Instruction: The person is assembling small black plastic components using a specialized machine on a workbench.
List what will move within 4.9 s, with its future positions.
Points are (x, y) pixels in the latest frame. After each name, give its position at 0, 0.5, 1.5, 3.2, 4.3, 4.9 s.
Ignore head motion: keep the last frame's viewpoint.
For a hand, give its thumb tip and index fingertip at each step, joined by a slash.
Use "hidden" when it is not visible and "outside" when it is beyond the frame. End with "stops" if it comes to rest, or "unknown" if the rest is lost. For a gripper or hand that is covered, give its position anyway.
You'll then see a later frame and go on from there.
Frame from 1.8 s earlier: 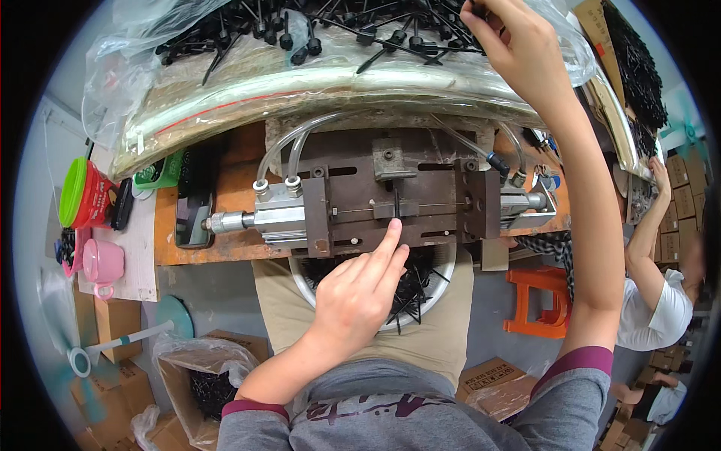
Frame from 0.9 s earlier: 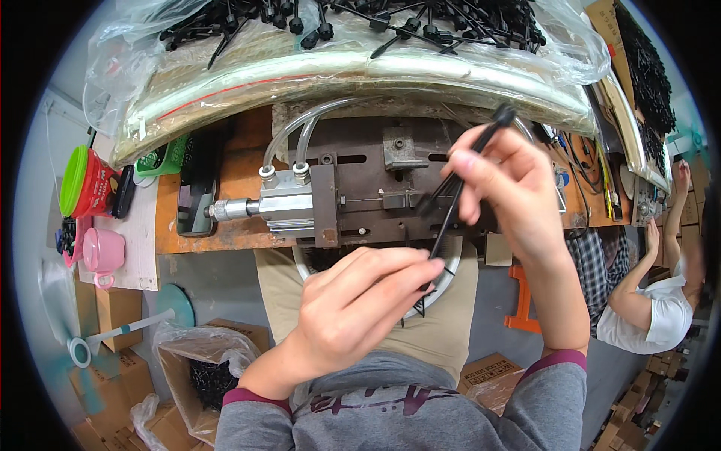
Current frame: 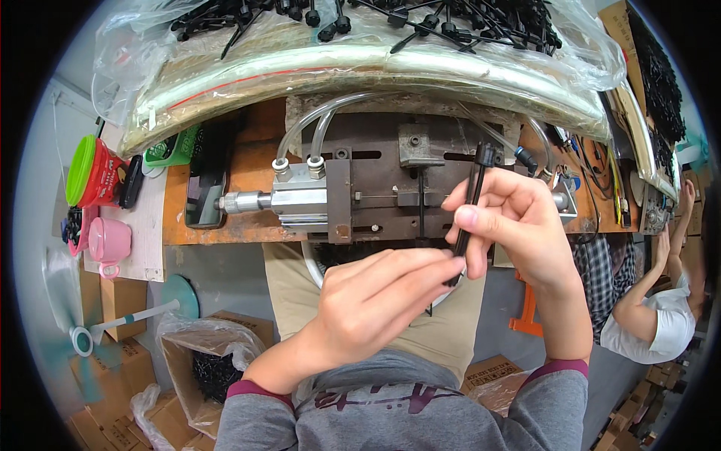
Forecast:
small bunch of black plastic pins: (473, 197) (533, 164) (421, 187) hidden hidden hidden
small bunch of black plastic pins: hidden hidden (426, 18) (460, 233) (475, 205) (523, 207)
black plastic pin: hidden hidden hidden hidden (441, 221) (420, 185)
left hand: (437, 288)/(453, 256) (415, 258)/(422, 238) (410, 16)/(416, 3) (436, 268)/(439, 233) (443, 289)/(448, 261) (415, 259)/(420, 235)
right hand: (461, 211)/(448, 207) (571, 163)/(503, 129) (424, 256)/(429, 242) (459, 252)/(448, 206) (470, 244)/(462, 201) (545, 187)/(519, 207)

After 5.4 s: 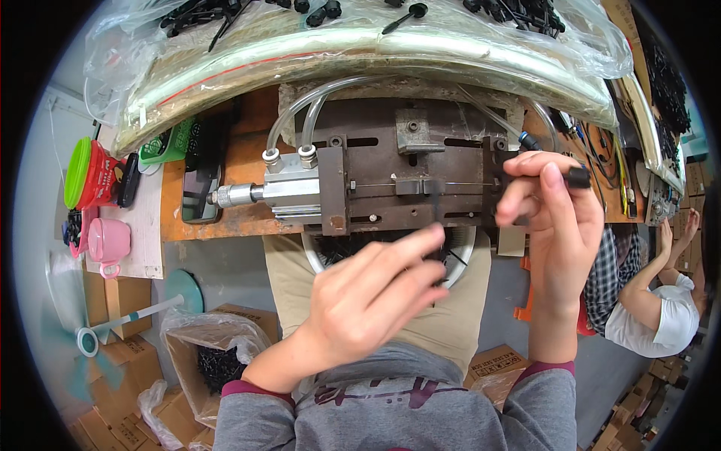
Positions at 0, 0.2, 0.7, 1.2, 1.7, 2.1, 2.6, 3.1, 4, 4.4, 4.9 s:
small bunch of black plastic pins: (552, 186) (536, 171) (476, 202) (420, 173) hidden hidden hidden hidden hidden hidden hidden
black plastic pin: (406, 18) (406, 18) (406, 18) (420, 13) (386, 85) (425, 185) (420, 169) hidden hidden hidden hidden
black plastic pin: hidden hidden hidden hidden hidden outside (518, 61) (422, 184) hidden hidden hidden
black plastic pin: hidden hidden hidden hidden hidden hidden hidden hidden (455, 149) (438, 162) (382, 179)
black plastic pin: hidden hidden hidden hidden hidden hidden hidden hidden (499, 189) (482, 196) (419, 174)
left hand: (432, 290)/(433, 267) (423, 255)/(420, 239) (429, 247)/(424, 221) outside (385, 221)/(413, 175) (419, 261)/(421, 240) (420, 252)/(420, 229) outside (460, 227)/(460, 175) (444, 234)/(439, 192) (382, 255)/(384, 217)
right hand: (550, 167)/(519, 159) (579, 185)/(517, 138) (467, 251)/(477, 225) (428, 248)/(427, 231) (437, 71)/(450, 47) (398, 5)/outside (514, 107)/(517, 67) (430, 256)/(427, 236) (454, 235)/(494, 216) (450, 257)/(469, 239) (431, 251)/(431, 235)

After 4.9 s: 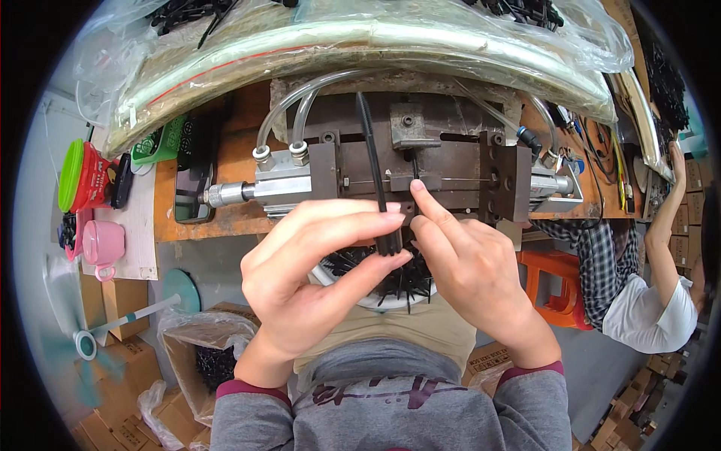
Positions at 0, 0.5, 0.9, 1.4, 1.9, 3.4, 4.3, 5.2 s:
black plastic pin: (376, 175) (398, 162) hidden hidden hidden hidden hidden hidden
small bunch of black plastic pins: hidden hidden hidden outside outside (502, 238) (523, 218) (417, 171)
left hand: (378, 253)/(379, 215) (400, 256)/(406, 227) (452, 232)/(438, 222) (452, 219)/(439, 211) (436, 283)/(434, 256) (416, 246)/(420, 224) (418, 245)/(419, 223) (384, 1)/outside
right hand: (427, 248)/(427, 231) (551, 11)/outside (528, 12)/outside (498, 7)/outside outside (485, 237)/(496, 212) (479, 264)/(531, 184) (421, 243)/(429, 229)

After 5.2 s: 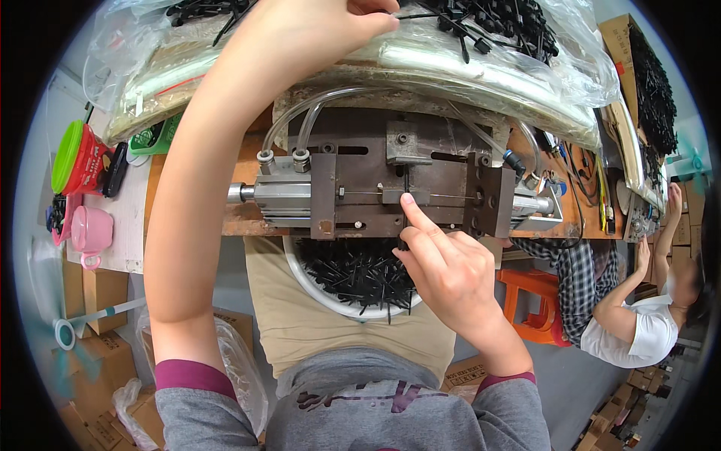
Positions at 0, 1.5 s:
small bunch of black plastic pins: (415, 16) (439, 199)
left hand: (392, 26)/(391, 13) (423, 256)/(421, 195)
right hand: (405, 254)/(413, 241) (462, 191)/(456, 154)

